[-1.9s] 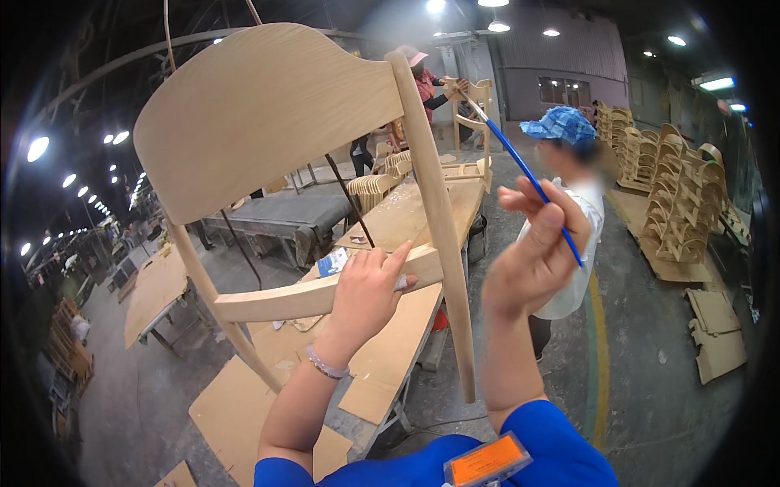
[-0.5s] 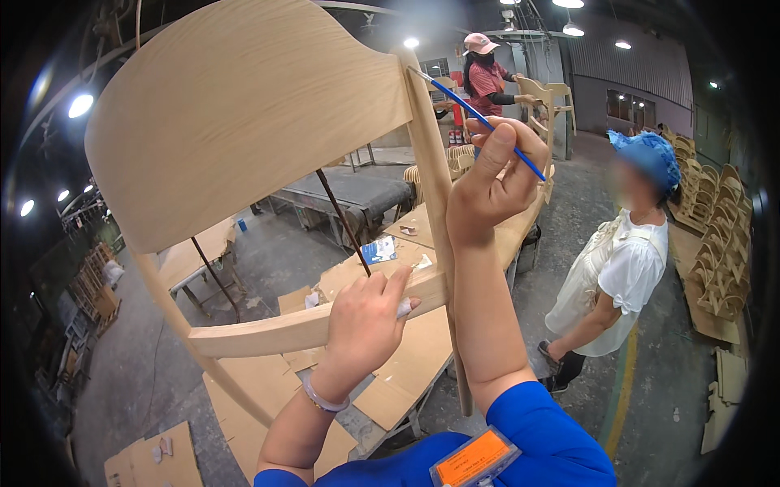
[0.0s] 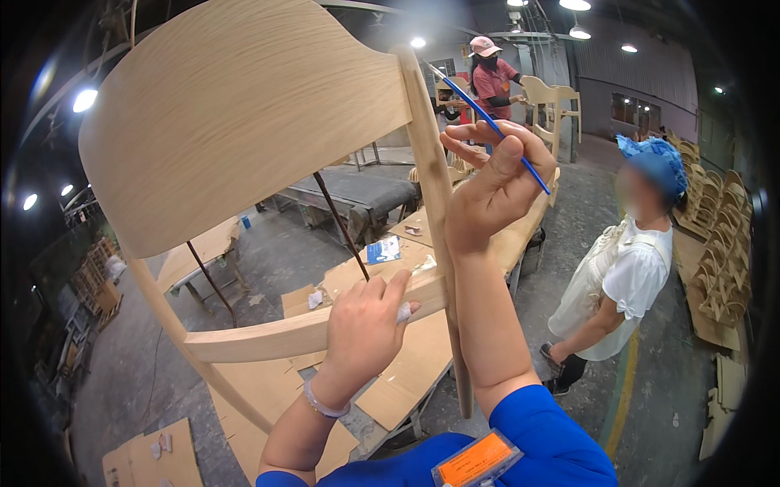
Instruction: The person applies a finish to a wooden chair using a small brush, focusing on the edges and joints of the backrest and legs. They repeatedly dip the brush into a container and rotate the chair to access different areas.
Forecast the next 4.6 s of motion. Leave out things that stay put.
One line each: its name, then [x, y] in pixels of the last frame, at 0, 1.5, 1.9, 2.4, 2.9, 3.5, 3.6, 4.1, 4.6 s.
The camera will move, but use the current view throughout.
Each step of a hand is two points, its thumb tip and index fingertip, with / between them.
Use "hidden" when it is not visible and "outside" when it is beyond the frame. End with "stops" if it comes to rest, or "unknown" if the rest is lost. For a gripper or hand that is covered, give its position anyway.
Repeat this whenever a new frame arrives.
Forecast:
wooden chair back frame: [305, 334] [292, 355] [284, 361] [273, 363] [266, 363] [249, 367] [248, 368] [244, 373] [239, 376]
small blue paintbrush: [492, 124] [464, 132] [449, 136] [426, 143] [407, 145] [378, 140] [376, 139] [366, 146] [355, 144]
folded piece of sandpaper: [403, 312] [393, 329] [384, 333] [370, 336] [359, 336] [339, 339] [338, 339] [332, 342] [326, 343]
left hand: [413, 305]/[403, 274] [400, 320]/[390, 288] [390, 324]/[379, 293] [375, 327]/[364, 298] [363, 327]/[352, 297] [343, 328]/[329, 300] [342, 328]/[328, 300] [336, 332]/[321, 303] [330, 333]/[315, 305]
right hand: [510, 142]/[505, 125] [445, 111]/[443, 110] [423, 113]/[419, 115] [404, 121]/[403, 119] [385, 123]/[384, 122] [352, 120]/[350, 119] [352, 120]/[352, 119] [340, 123]/[341, 122] [330, 125]/[331, 123]

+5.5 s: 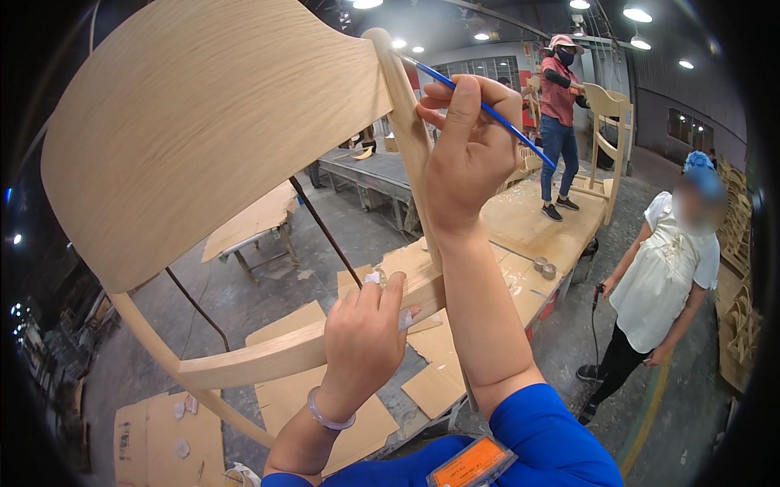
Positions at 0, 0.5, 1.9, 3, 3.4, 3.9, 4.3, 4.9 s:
wooden chair back frame: [302, 349] [292, 354] [256, 378] [237, 393] [239, 405] [211, 420] stops
small blue paintbrush: [484, 106] [468, 103] [386, 124] [348, 151] [320, 165] [263, 157] [247, 167] [261, 189]
folded piece of sandpaper: [406, 319] [395, 323] [346, 343] [317, 351] [316, 346] [273, 352] [262, 358] [262, 351]
left hand: [410, 308]/[399, 276] [399, 312]/[389, 281] [350, 331]/[336, 303] [318, 340]/[301, 313] [313, 340]/[297, 316] [275, 343]/[253, 323] [265, 347]/[244, 329] [262, 346]/[241, 326]
right hand: [461, 81]/[455, 83] [434, 75]/[427, 81] [360, 99]/[357, 100] [336, 136]/[335, 128] [302, 154]/[304, 151] [246, 146]/[248, 146] [229, 155]/[229, 162] [258, 183]/[253, 181]

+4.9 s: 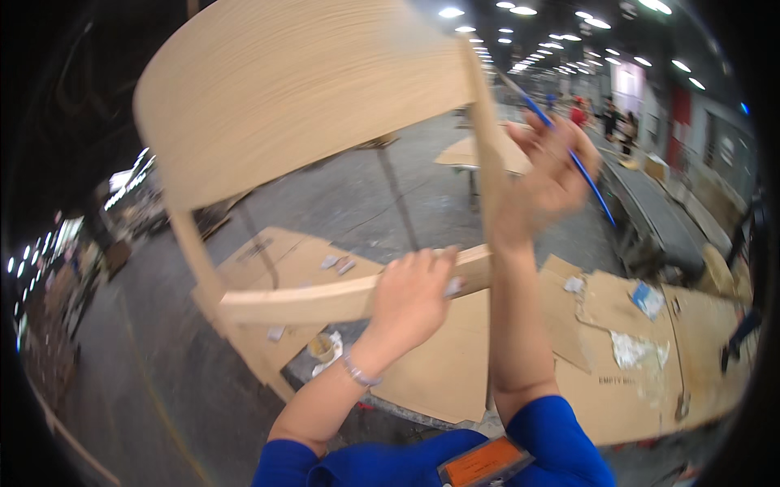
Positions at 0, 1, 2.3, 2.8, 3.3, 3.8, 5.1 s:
wooden chair back frame: [347, 300] [280, 264] [298, 319] [275, 308] [262, 309] [266, 314] [250, 297]
small blue paintbrush: [561, 136] [475, 404] hidden hidden hidden hidden [91, 206]
folded piece of sandpaper: [453, 287] [154, 347] [205, 364] [196, 364] [183, 363] [177, 371] [177, 373]
left hand: [457, 282]/[453, 251] [148, 330]/[150, 323] [193, 345]/[210, 336] [187, 348]/[198, 339] [173, 347]/[185, 340] [171, 355]/[185, 347] [173, 359]/[186, 343]
right hand: [561, 129]/[554, 123] [473, 398]/[468, 405] [341, 344]/[342, 351] [339, 348]/[341, 356] [329, 351]/[327, 359] [325, 362]/[323, 371] [90, 206]/[92, 198]

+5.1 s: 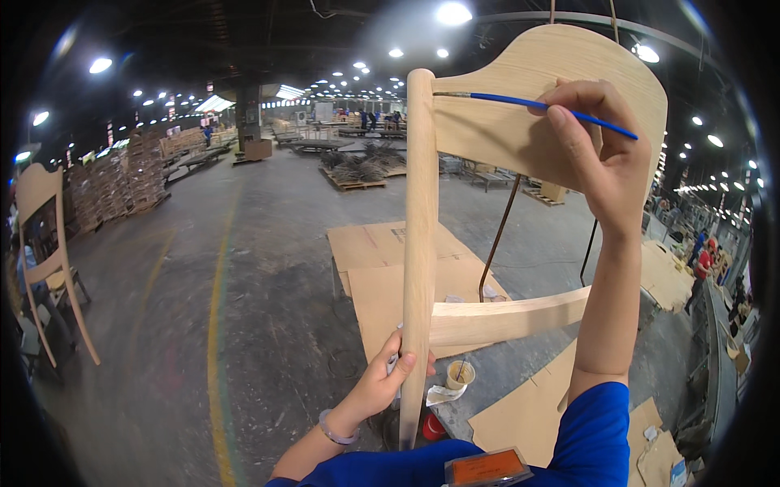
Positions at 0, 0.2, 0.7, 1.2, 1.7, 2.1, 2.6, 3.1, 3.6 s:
wooden chair back frame: [512, 319] [503, 310] [489, 302] [485, 300] [480, 299] [478, 295] [470, 291] [463, 288] [457, 283]
small blue paintbrush: [539, 106] [519, 103] [503, 100] [494, 99] [484, 98] [480, 100] [474, 100] [461, 97] [456, 97]
folded piece of sandpaper: [392, 363] [387, 362] [381, 365] [377, 364] [376, 362] [376, 361] [372, 357] [368, 353] [365, 350]
left hand: [411, 349]/[424, 332] [406, 347]/[417, 332] [401, 351]/[406, 328] [397, 351]/[402, 328] stops
right hand: [550, 109]/[547, 99] [532, 106]/[531, 101] [516, 105]/[515, 101] [506, 103]/[506, 97] [498, 102]/[497, 98] [492, 101]/[492, 97] [485, 100]/[484, 96] [471, 99]/[472, 95] [465, 98]/[467, 95]

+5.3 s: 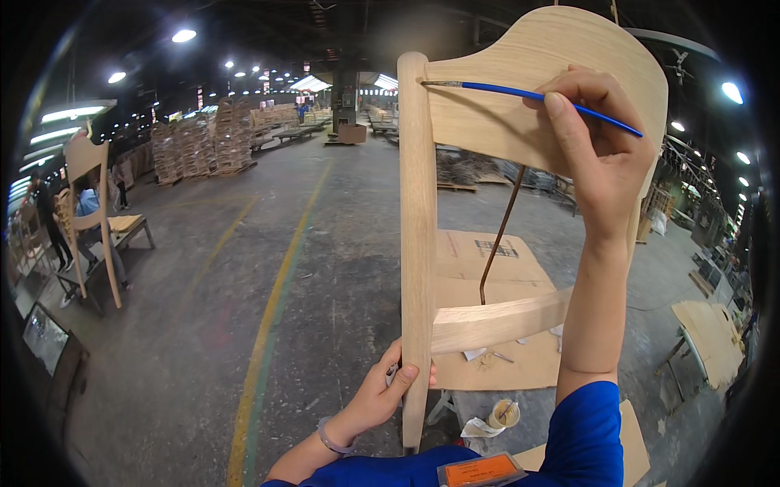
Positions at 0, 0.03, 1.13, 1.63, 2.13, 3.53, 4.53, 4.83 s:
wooden chair back frame: [507, 320] [506, 320] [491, 297] [487, 268] [426, 241] [442, 244] [431, 241] [427, 238]
small blue paintbrush: [537, 96] [536, 96] [509, 77] [488, 70] [445, 59] [418, 75] [403, 72] [398, 72]
folded piece of sandpaper: [392, 374] [392, 373] [385, 348] [380, 310] [339, 276] [355, 272] [345, 271] [341, 268]
left hand: [413, 363]/[424, 342] [413, 363]/[424, 341] [404, 337]/[416, 320] [396, 300]/[405, 283] [352, 264]/[368, 250] [367, 260]/[386, 260] [357, 260]/[374, 255] [354, 257]/[372, 255]
right hand: [549, 96]/[549, 94] [548, 95]/[548, 93] [520, 78]/[519, 73] [515, 78]/[512, 67] [462, 62]/[461, 52] [426, 76]/[425, 72] [407, 73]/[409, 70] [405, 73]/[403, 70]

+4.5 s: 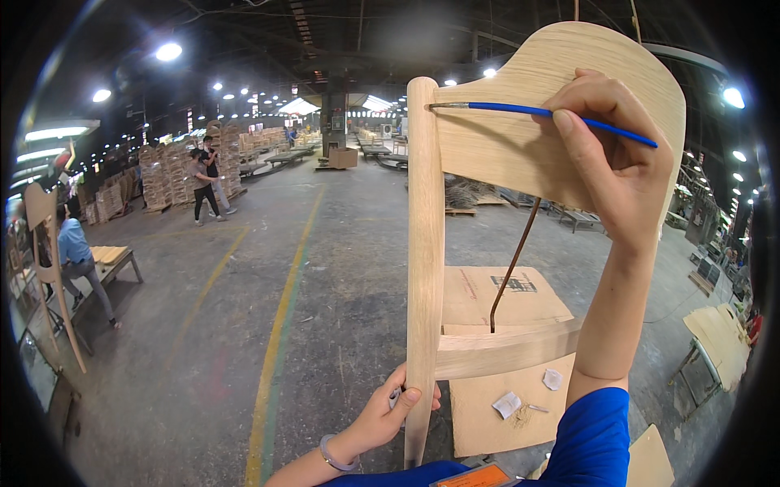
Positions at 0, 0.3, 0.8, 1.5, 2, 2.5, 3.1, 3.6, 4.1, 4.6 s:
wooden chair back frame: [512, 351] [509, 349] [504, 346] [494, 340] [491, 339] [479, 321] [475, 313] [475, 314] [467, 304] [435, 303]
small blue paintbrush: [545, 112] [532, 109] [519, 105] [499, 101] [504, 85] [456, 71] [366, 90] [527, 60] [680, 262] hidden
folded piece of sandpaper: [395, 397] [391, 395] [386, 392] [376, 392] [372, 393] [361, 385] [363, 396] [362, 397] [324, 389] [294, 396]
left hand: [415, 387]/[429, 366] [412, 385]/[427, 368] [406, 383]/[422, 363] [396, 380]/[411, 364] [392, 382]/[406, 361] [380, 374]/[391, 352] [380, 382]/[389, 358] [381, 384]/[384, 353] [344, 377]/[355, 359] [309, 379]/[323, 365]
right hand: [554, 116]/[558, 112] [545, 114]/[544, 108] [531, 109]/[529, 103] [509, 105]/[509, 100] [515, 91]/[508, 78] [448, 114]/[418, 94] [394, 139]/[370, 132] [464, 83]/[456, 74] [644, 289]/[657, 236] [612, 378]/[607, 368]

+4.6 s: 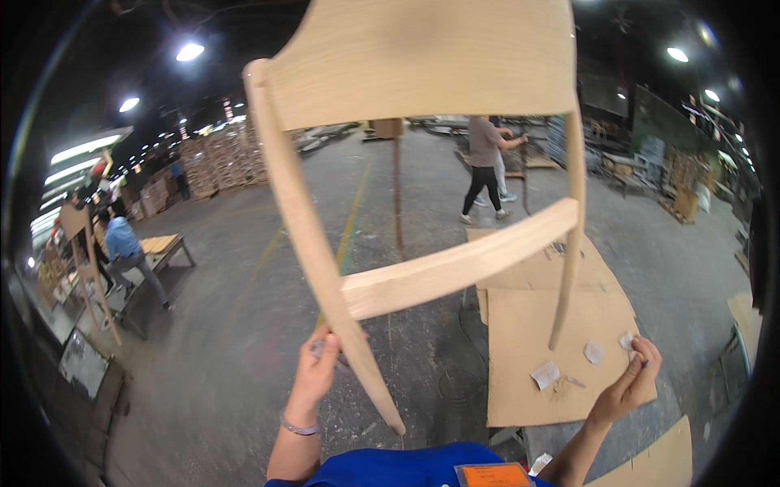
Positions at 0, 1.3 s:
wooden chair back frame: [469, 263] [432, 257]
folded piece of sandpaper: [317, 349] [351, 442]
left hand: [330, 332]/[348, 321] [353, 428]/[356, 432]
right hand: [640, 354]/[636, 341] [468, 401]/[472, 405]

